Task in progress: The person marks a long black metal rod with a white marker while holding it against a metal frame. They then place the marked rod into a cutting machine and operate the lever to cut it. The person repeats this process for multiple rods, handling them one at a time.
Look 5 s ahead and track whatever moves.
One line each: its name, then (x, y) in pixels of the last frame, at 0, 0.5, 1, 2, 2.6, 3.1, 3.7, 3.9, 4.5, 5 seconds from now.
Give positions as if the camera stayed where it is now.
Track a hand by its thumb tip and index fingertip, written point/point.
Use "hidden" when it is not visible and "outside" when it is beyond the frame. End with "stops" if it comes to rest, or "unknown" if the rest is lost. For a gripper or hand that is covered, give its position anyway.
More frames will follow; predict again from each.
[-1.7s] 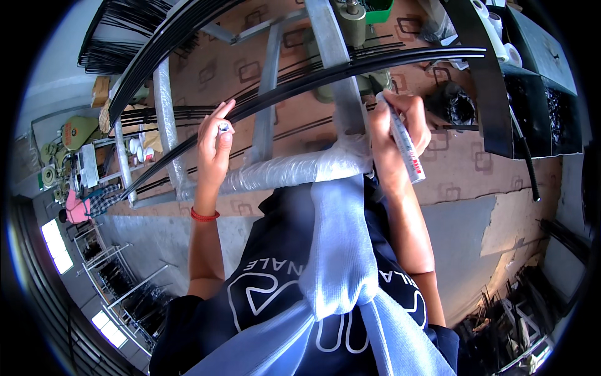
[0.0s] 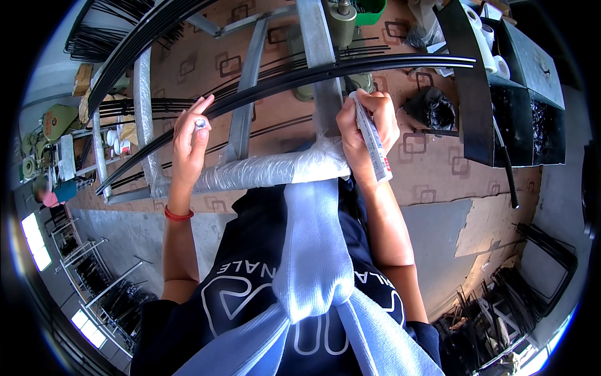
white marker pen: (369, 132) (373, 133) (375, 131) (389, 127) (386, 129) (383, 130) (377, 129) (381, 132) (395, 115) (419, 131)
right hand: (346, 101)/(359, 98) (350, 100)/(363, 97) (355, 100)/(367, 96) (366, 89)/(378, 92) (366, 94)/(376, 99) (362, 98)/(372, 104) (352, 101)/(365, 97) (357, 101)/(369, 102) (362, 84)/(377, 86) (392, 89)/(400, 94)

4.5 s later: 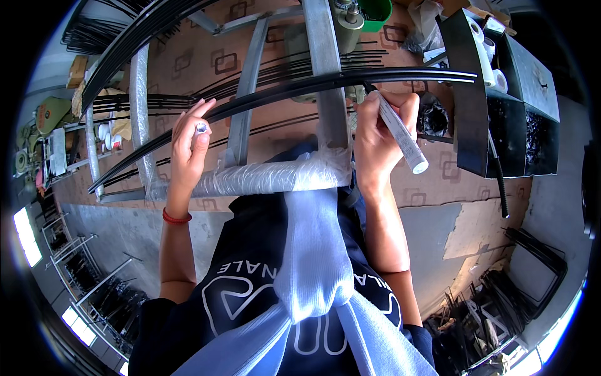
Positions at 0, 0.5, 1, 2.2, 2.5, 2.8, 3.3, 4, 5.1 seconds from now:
white marker pen: (396, 128) (419, 146) (405, 130) (409, 126) (417, 127) (416, 131) (409, 127) (423, 128) (449, 131)
right hand: (366, 95)/(380, 98) (396, 103)/(404, 108) (385, 93)/(393, 100) (387, 91)/(395, 100) (396, 95)/(402, 100) (394, 97)/(402, 103) (386, 92)/(396, 99) (403, 95)/(409, 100) (426, 88)/(433, 95)

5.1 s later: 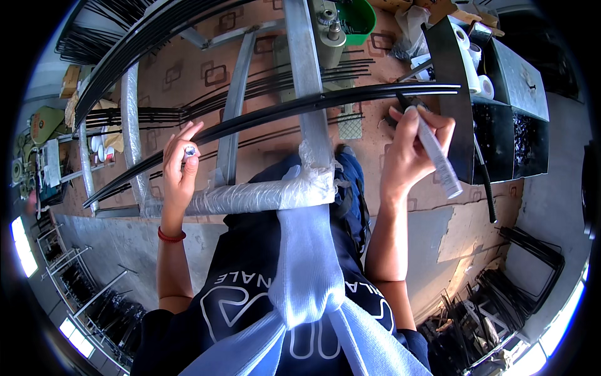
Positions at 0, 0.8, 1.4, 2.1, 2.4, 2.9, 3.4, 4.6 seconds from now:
white marker pen: (431, 147) (424, 60) (418, 56) (418, 56) (514, 152) (397, 189) (371, 183) (384, 164)
white marker cap: (190, 151) (186, 154) (187, 154) (187, 154) (186, 153) (171, 146) (175, 146) (185, 154)
long black metal rod: (252, 117) (260, 118) (260, 118) (260, 117) (261, 116) (261, 85) (258, 88) (259, 120)
left hand: (195, 152)/(195, 155) (194, 153)/(192, 160) (193, 154)/(192, 159) (193, 154)/(192, 160) (194, 153)/(193, 158) (173, 148)/(176, 154) (180, 147)/(182, 153) (191, 154)/(191, 161)
right hand: (408, 106)/(415, 112) (391, 75)/(400, 78) (385, 75)/(393, 79) (387, 72)/(395, 76) (525, 155)/(514, 148) (380, 162)/(393, 161) (357, 150)/(373, 151) (358, 123)/(376, 128)

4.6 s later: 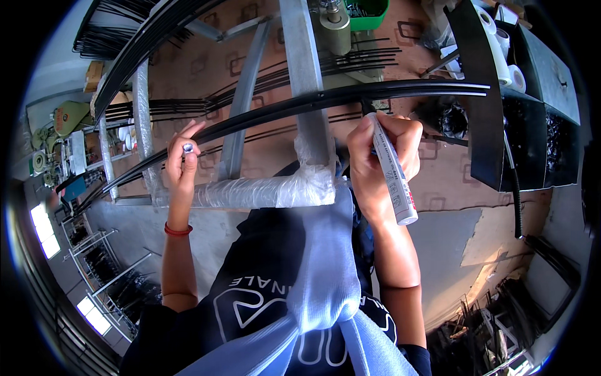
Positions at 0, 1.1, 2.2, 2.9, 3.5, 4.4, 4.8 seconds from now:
white marker pen: (389, 164) (403, 160) (406, 156) (389, 168) (394, 148) (377, 194) (339, 193)
long black metal rod: (263, 112) (268, 112) (271, 113) (269, 106) (273, 107) (267, 100) (262, 96)
left hand: (193, 148)/(196, 154) (195, 149)/(198, 154) (196, 149)/(198, 154) (196, 146)/(200, 151) (197, 147)/(199, 152) (196, 148)/(201, 124) (189, 145)/(200, 127)
right hand: (359, 114)/(381, 120) (366, 111)/(384, 122) (376, 109)/(390, 117) (359, 126)/(377, 132) (360, 108)/(376, 116) (342, 173)/(356, 173) (300, 180)/(313, 176)

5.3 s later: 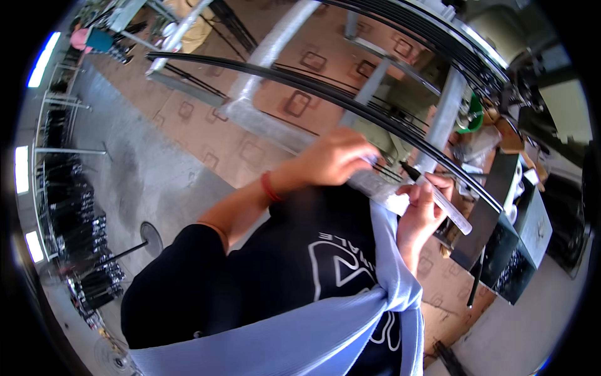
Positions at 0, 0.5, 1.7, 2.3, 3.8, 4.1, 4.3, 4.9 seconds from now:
white marker pen: (438, 197) (434, 190) (494, 252) (474, 121) hidden hidden hidden hidden
white marker cap: (370, 159) (372, 158) (447, 219) hidden hidden hidden hidden hidden
long black metal rod: (333, 93) (333, 93) (333, 93) (333, 93) (391, 106) (419, 87) (431, 73) (430, 68)
left hand: (368, 164)/(373, 151) (376, 172)/(374, 153) (444, 213)/(443, 209) unknown
right hand: (429, 183)/(426, 181) (437, 179)/(422, 173) (488, 235)/(479, 234) (474, 125)/(474, 114) (494, 181)/(493, 180) (510, 167)/(509, 167) (516, 157)/(515, 157) (517, 152)/(516, 152)

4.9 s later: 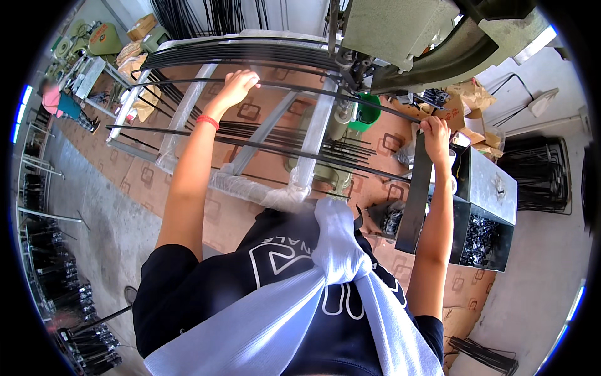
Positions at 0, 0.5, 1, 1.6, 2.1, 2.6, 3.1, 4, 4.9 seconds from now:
long black metal rod: (291, 86) (291, 88) (295, 90) (326, 98) (326, 98) (326, 98) (326, 98) (343, 102) (339, 102)
small black plastic end cap: hidden hidden hidden hidden hidden (451, 199) (431, 189) (436, 142) (434, 141)
mallet with black handle: (430, 243) (430, 243) (430, 243) (430, 243) (430, 243) (430, 243) (430, 243) (430, 243) (456, 211)
left hand: (256, 79)/(254, 83) (257, 80)/(255, 85) (258, 82)/(259, 84) (390, 183)/(395, 180) (416, 200)/(420, 199) (449, 209)/(452, 193) (428, 185)/(430, 177) (427, 139)/(426, 134) (427, 139)/(424, 134)
right hand: (422, 122)/(423, 123) (421, 124)/(421, 125) (418, 130)/(420, 130) (438, 211)/(439, 209) (443, 218)/(443, 216) (459, 198)/(455, 198) (435, 200)/(429, 186) (433, 150)/(436, 144) (455, 210)/(453, 195)

